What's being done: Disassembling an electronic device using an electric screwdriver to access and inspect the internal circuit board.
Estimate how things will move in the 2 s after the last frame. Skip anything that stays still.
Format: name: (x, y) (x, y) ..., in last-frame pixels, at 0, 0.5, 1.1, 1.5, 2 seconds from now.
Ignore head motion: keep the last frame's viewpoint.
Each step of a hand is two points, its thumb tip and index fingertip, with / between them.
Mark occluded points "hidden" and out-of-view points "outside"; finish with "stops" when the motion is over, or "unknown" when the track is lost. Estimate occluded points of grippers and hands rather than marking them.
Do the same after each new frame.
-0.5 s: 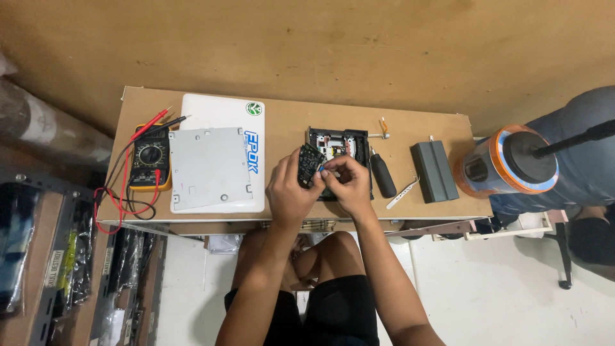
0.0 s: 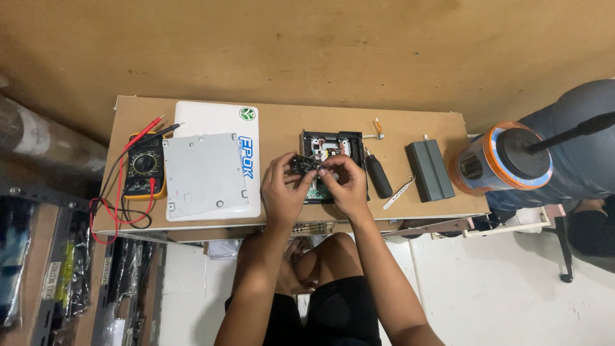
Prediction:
left hand: (313, 172)/(291, 153) (307, 170)/(302, 146) (295, 166)/(309, 167) (296, 165)/(307, 156) (280, 168)/(298, 158)
right hand: (319, 170)/(323, 163) (319, 178)/(324, 161) (327, 169)/(334, 159) (318, 175)/(323, 158) (307, 197)/(309, 195)

